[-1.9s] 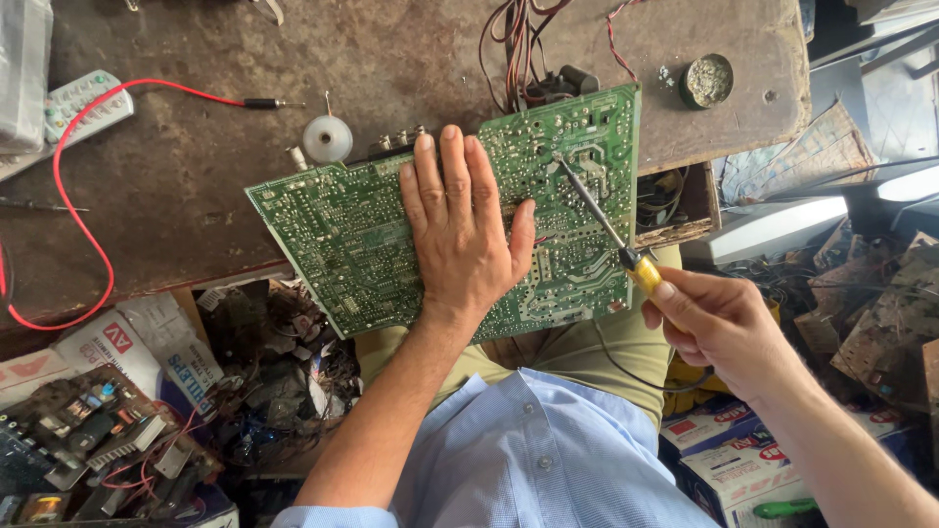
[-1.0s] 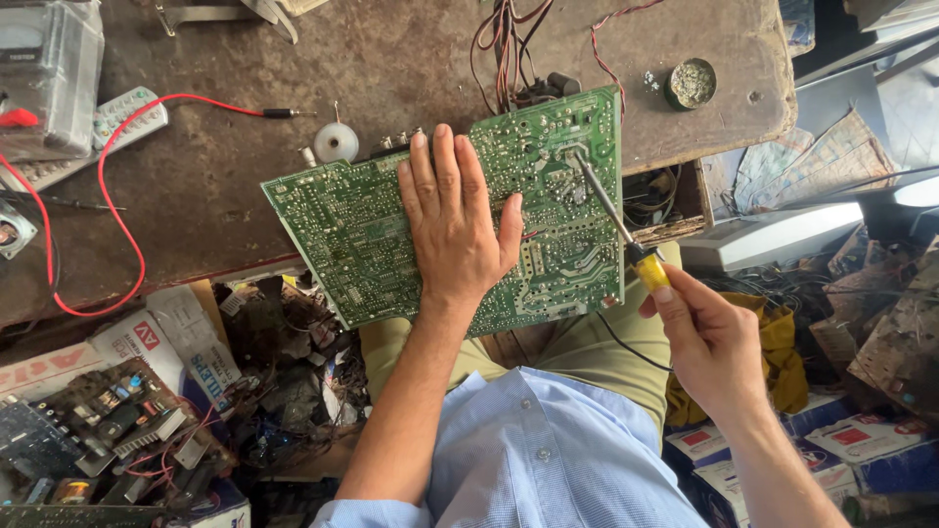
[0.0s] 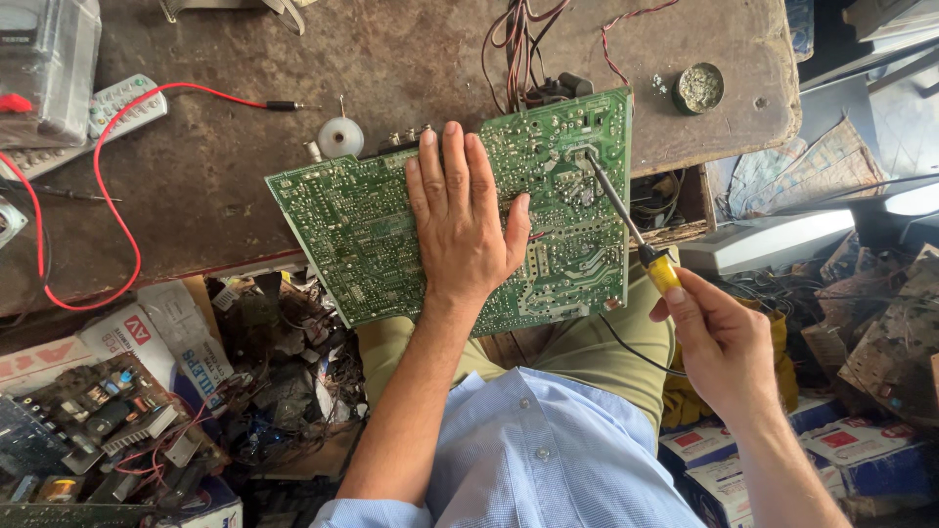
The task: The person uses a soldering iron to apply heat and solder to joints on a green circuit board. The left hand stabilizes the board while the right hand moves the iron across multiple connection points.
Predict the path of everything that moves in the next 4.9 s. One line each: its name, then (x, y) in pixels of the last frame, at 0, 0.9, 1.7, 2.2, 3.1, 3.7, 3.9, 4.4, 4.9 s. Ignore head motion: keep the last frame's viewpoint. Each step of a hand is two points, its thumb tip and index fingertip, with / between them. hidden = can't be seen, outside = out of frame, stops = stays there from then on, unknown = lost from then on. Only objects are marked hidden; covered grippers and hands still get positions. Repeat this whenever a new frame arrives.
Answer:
yellow-handled soldering iron: (659, 268) (658, 248) (647, 251) (652, 249) (685, 236) (668, 224) (680, 221) (672, 221) (686, 206)
right hand: (674, 292)/(668, 269) (671, 268)/(665, 245) (660, 273)/(656, 248) (667, 271)/(661, 248) (696, 264)/(708, 232) (680, 252)/(695, 216) (698, 250)/(715, 217) (690, 246)/(695, 219) (707, 224)/(704, 203)

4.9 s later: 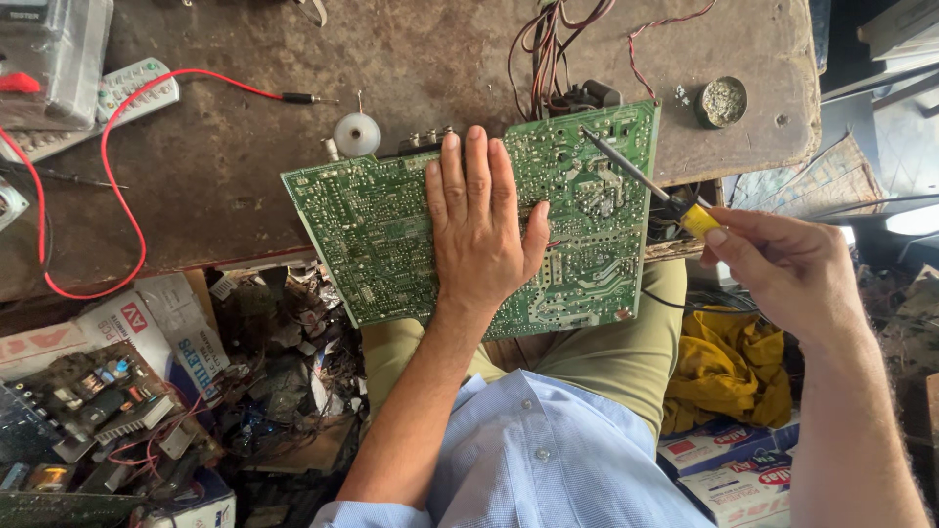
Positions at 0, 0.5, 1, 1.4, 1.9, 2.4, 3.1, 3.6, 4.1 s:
yellow-handled soldering iron: (695, 219) (698, 213) (668, 222) (796, 223) (691, 269) (648, 250) (653, 256) (647, 251) (654, 271)
right hand: (716, 238)/(713, 217) (722, 233)/(722, 207) (690, 238)/(680, 217) (812, 280)/(818, 259) (714, 312)/(725, 287) (665, 281)/(678, 257) (667, 287)/(675, 262) (659, 288)/(670, 264) (655, 306)/(662, 285)

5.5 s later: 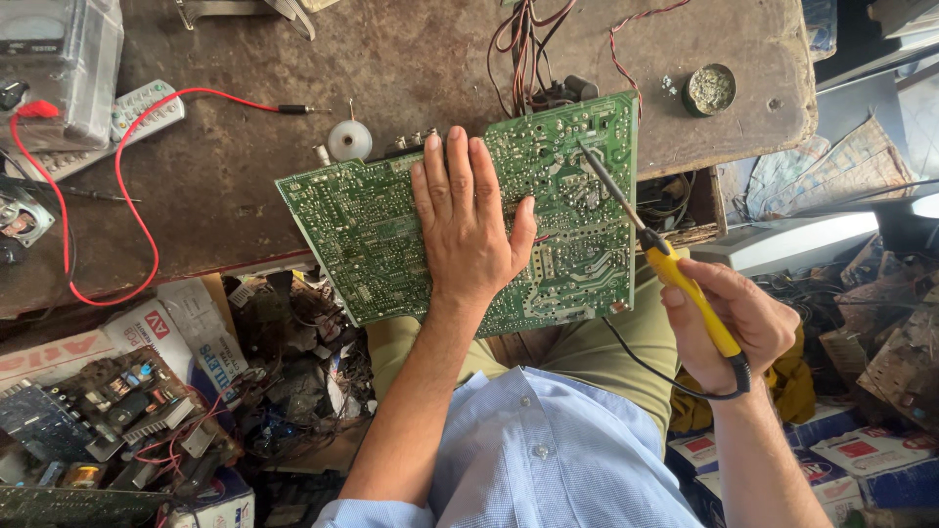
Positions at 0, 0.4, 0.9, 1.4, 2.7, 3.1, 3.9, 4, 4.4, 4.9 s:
yellow-handled soldering iron: (660, 257) (665, 282) (658, 273) (658, 278) (676, 280) (673, 281) (681, 268) (683, 269) (679, 270) (670, 265)
right hand: (675, 280)/(693, 263) (679, 307)/(698, 287) (671, 299)/(683, 280) (667, 313)/(674, 293) (697, 302)/(705, 283) (687, 301)/(700, 283) (707, 293)/(704, 273) (706, 293)/(706, 271) (689, 297)/(700, 273) (690, 290)/(694, 267)

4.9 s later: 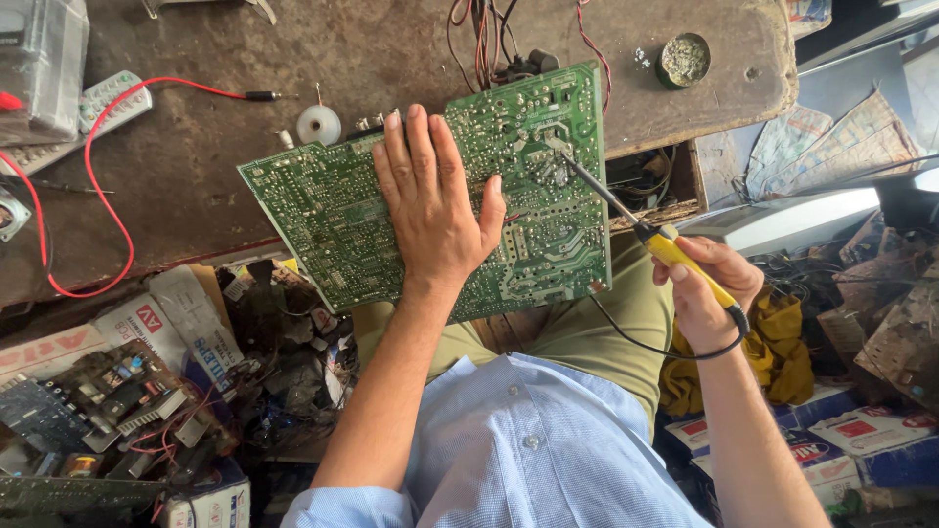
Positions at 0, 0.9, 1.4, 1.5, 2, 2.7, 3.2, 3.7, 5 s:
yellow-handled soldering iron: (659, 245) (644, 254) (651, 256) (651, 257) (649, 251) (648, 252) (645, 257) (783, 183) (716, 214)
right hand: (679, 269)/(684, 246) (659, 271)/(667, 259) (666, 276)/(674, 259) (668, 277)/(674, 259) (666, 276)/(670, 255) (664, 276)/(670, 257) (661, 281)/(669, 263) (804, 212)/(809, 201) (741, 229)/(740, 220)

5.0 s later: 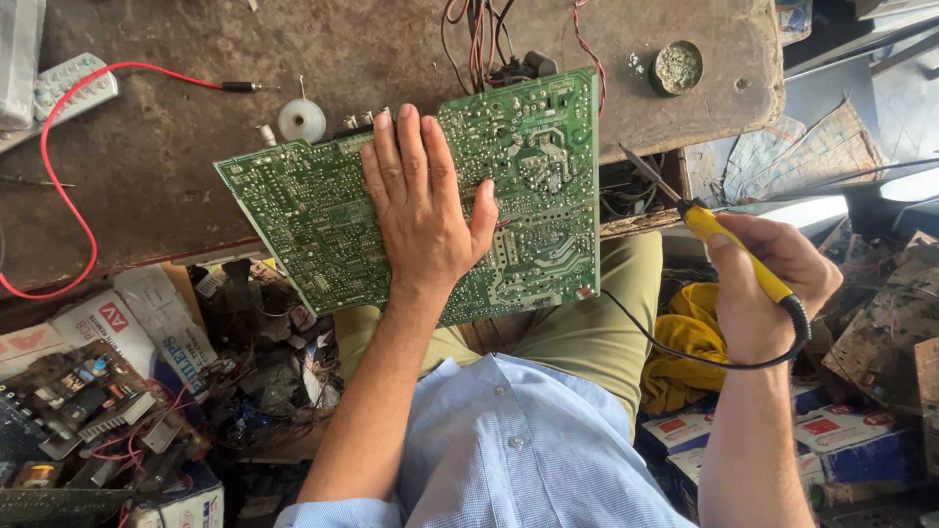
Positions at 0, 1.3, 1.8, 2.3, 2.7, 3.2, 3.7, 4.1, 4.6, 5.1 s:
yellow-handled soldering iron: (700, 220) (702, 163) (735, 159) (734, 210) (669, 259) (661, 253) (648, 260) (646, 255) (664, 256) (648, 256)
right hand: (724, 236)/(723, 227) (716, 186)/(719, 171) (754, 177)/(752, 164) (760, 235)/(755, 218) (700, 284)/(698, 264) (686, 274)/(687, 257) (665, 283)/(674, 263) (669, 277)/(670, 260) (683, 285)/(689, 261) (669, 280)/(674, 259)

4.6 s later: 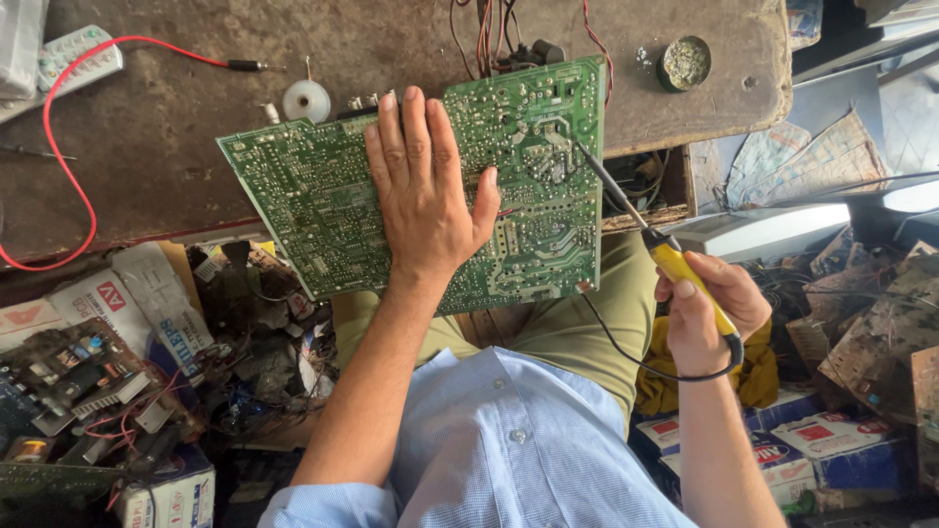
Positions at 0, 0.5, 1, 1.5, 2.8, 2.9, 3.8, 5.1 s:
yellow-handled soldering iron: (666, 255) (650, 254) (645, 258) (647, 255) (708, 200) (715, 188) (724, 118) (595, 256)
right hand: (684, 284)/(691, 260) (670, 279)/(676, 258) (656, 283)/(669, 264) (668, 282)/(672, 259) (740, 217)/(738, 201) (746, 207)/(748, 193) (771, 118)/(761, 97) (600, 275)/(614, 264)

